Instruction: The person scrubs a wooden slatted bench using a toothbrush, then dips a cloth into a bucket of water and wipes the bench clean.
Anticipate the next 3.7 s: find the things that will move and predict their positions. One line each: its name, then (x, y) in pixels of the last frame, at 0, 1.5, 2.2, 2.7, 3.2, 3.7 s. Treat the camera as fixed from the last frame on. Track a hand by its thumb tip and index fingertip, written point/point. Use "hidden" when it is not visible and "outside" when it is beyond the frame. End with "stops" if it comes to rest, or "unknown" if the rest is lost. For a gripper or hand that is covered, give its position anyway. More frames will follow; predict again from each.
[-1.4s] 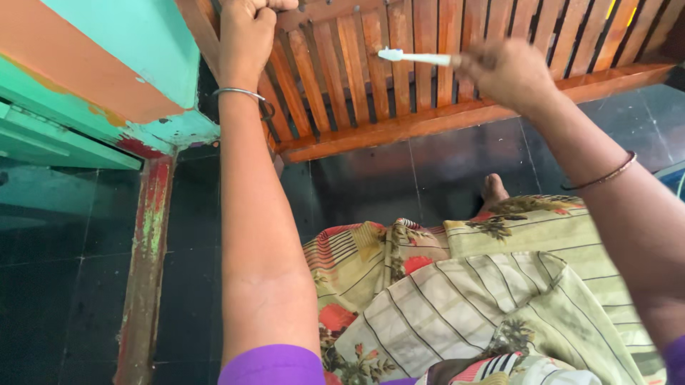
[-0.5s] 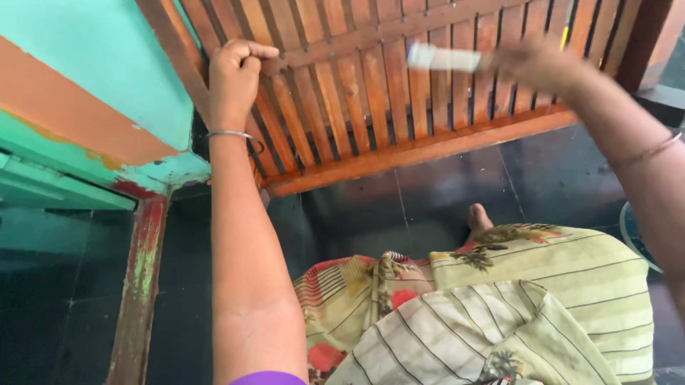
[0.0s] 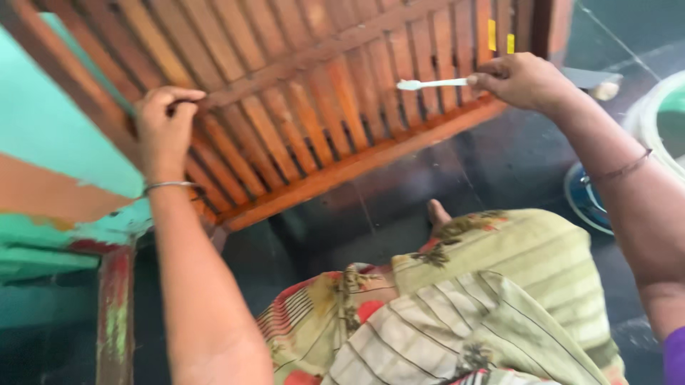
wooden slatted bench: (337, 53) (339, 81) (359, 98) (355, 86) (323, 120) (297, 111)
left hand: (190, 111)/(197, 100) (228, 129)/(219, 117) (212, 139)/(207, 126) (193, 122)/(188, 115) (186, 150)/(180, 141) (193, 241)/(177, 242)
right hand: (472, 88)/(476, 92) (545, 146)/(561, 109) (543, 192)/(560, 154) (530, 204)/(549, 163) (523, 200)/(541, 161) (533, 204)/(551, 168)

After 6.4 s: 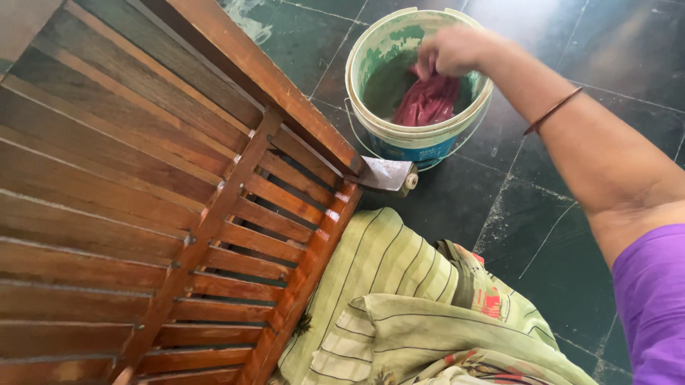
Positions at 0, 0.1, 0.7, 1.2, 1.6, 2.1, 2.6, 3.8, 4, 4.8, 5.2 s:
dark pink cloth: (427, 101) (425, 102) (422, 102) (449, 88) (451, 67) (446, 71) (439, 50) (451, 69) (443, 102) (447, 50) (432, 62)
left hand: (173, 351)/(163, 345) (179, 347)/(169, 338) (327, 238)/(318, 226) (368, 157)/(366, 144) (437, 52)/(424, 19) (432, 47)/(418, 38) outside (399, 66)/(392, 41) (397, 65)/(392, 41) (428, 81)/(411, 63) (419, 63)/(394, 18)
right hand: (442, 70)/(423, 78) (441, 85)/(426, 92) (443, 134)/(449, 124) (475, 53)/(463, 45) outside (460, 25)/(457, 2) (436, 86)/(448, 42) (447, 8)/(451, 11) (426, 84)/(412, 71) outside (431, 117)/(427, 56)

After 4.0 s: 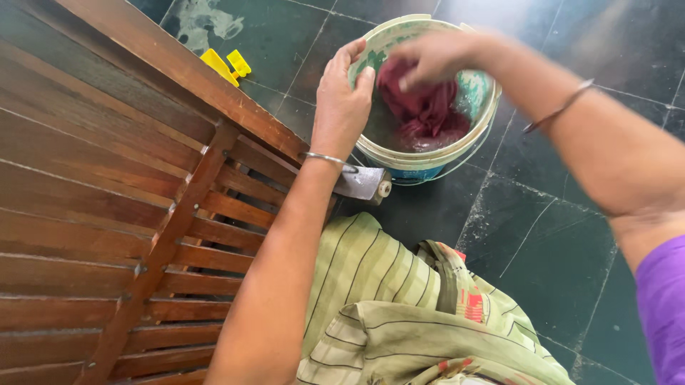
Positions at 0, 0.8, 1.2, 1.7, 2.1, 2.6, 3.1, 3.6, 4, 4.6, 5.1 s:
dark pink cloth: (422, 102) (421, 50) (406, 63) (380, 76) (381, 57) (397, 46) (394, 63) (407, 46) (400, 62) (412, 72) (397, 70)
left hand: (369, 69)/(362, 42) (404, 81)/(386, 62) (392, 64)/(363, 17) (365, 70)/(345, 25) (360, 67)/(330, 38) (404, 63)/(358, 40) (410, 79)/(398, 56) (411, 63)/(409, 82) (384, 30)/(410, 36) (412, 53)/(424, 71) (424, 99)/(416, 82)
right hand: (403, 84)/(388, 69) outside (409, 121)/(401, 56) (439, 137)/(427, 127) (405, 77)/(402, 60) (417, 30)/(403, 12) outside outside (431, 23)/(417, 4) (403, 34)/(412, 30) (380, 12)/(387, 48)

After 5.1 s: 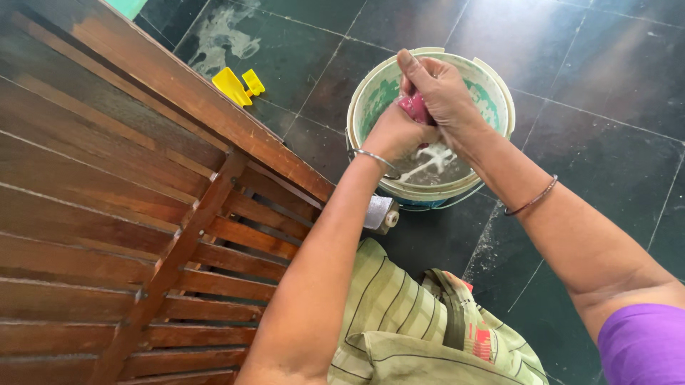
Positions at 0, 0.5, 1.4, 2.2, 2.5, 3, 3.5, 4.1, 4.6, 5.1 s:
dark pink cloth: (415, 108) (413, 111) (425, 120) (421, 120) (427, 98) (434, 117) (427, 106) (427, 102) (425, 105) (404, 91)
left hand: (438, 135)/(432, 119) (432, 126)/(412, 117) (448, 130)/(436, 128) (437, 125)/(409, 120) (446, 128)/(427, 118) (440, 134)/(435, 130) (443, 133)/(416, 115) (436, 125)/(414, 111) (434, 127)/(407, 110) (421, 109)/(383, 83)
right hand: (404, 57)/(408, 88) (401, 62)/(409, 94) (405, 64)/(391, 65) (410, 68)/(402, 76) (431, 36)/(404, 48) (412, 70)/(403, 66) (418, 57)/(413, 53) (428, 58)/(422, 50) (431, 62)/(425, 55) (408, 46)/(397, 44)

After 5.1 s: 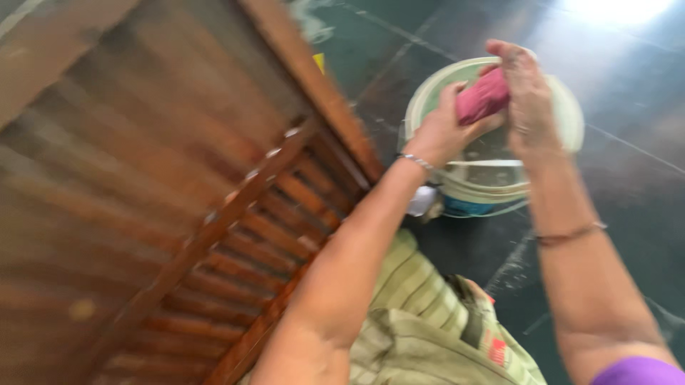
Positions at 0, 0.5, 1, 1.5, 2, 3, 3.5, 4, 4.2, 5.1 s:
wooden slatted bench: (182, 230) (182, 230) (182, 230) (143, 315) (136, 302) (131, 307) (128, 304) (136, 296) stops
dark pink cloth: (483, 96) (410, 128) (334, 200) (336, 219) (328, 208) (340, 192) (350, 225) (324, 214) (319, 215) (334, 230)
left hand: (494, 118)/(460, 84) (396, 127)/(393, 104) (222, 225)/(217, 221) (174, 299)/(139, 289) (161, 290)/(142, 281) (139, 289)/(135, 285) (138, 287)/(134, 285) stops
right hand: (505, 52)/(492, 48) (419, 132)/(413, 87) (372, 168)/(356, 140) (332, 192)/(331, 178) (318, 165)/(315, 146) (288, 192)/(291, 171) (351, 191)/(350, 169) (274, 184)/(269, 169) (282, 180)/(279, 167) (267, 181)/(261, 174)

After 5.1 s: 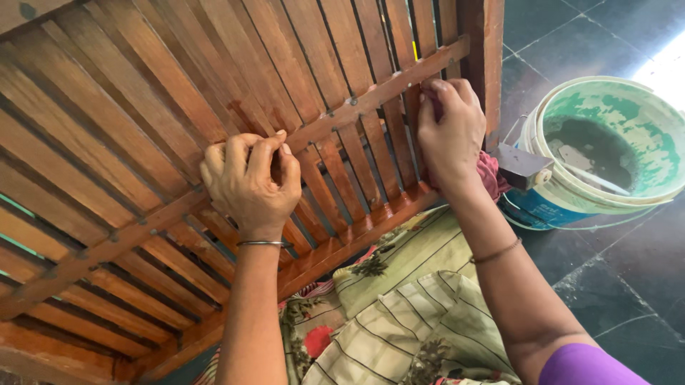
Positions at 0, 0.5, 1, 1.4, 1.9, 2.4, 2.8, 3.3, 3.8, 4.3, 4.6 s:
dark pink cloth: (473, 163) (478, 164) (458, 152) (452, 186) (453, 190) (454, 192) (456, 168) (459, 170) (454, 166) (454, 187) (457, 189)
right hand: (426, 96)/(428, 85) (424, 93)/(428, 84) (431, 89)/(435, 74) (444, 154)/(442, 151) (429, 141)/(433, 133) (454, 160)/(449, 151) (456, 107)/(454, 90) (459, 95)/(465, 81) (456, 83)/(460, 73) (452, 116)/(450, 113) (461, 151)/(458, 145)

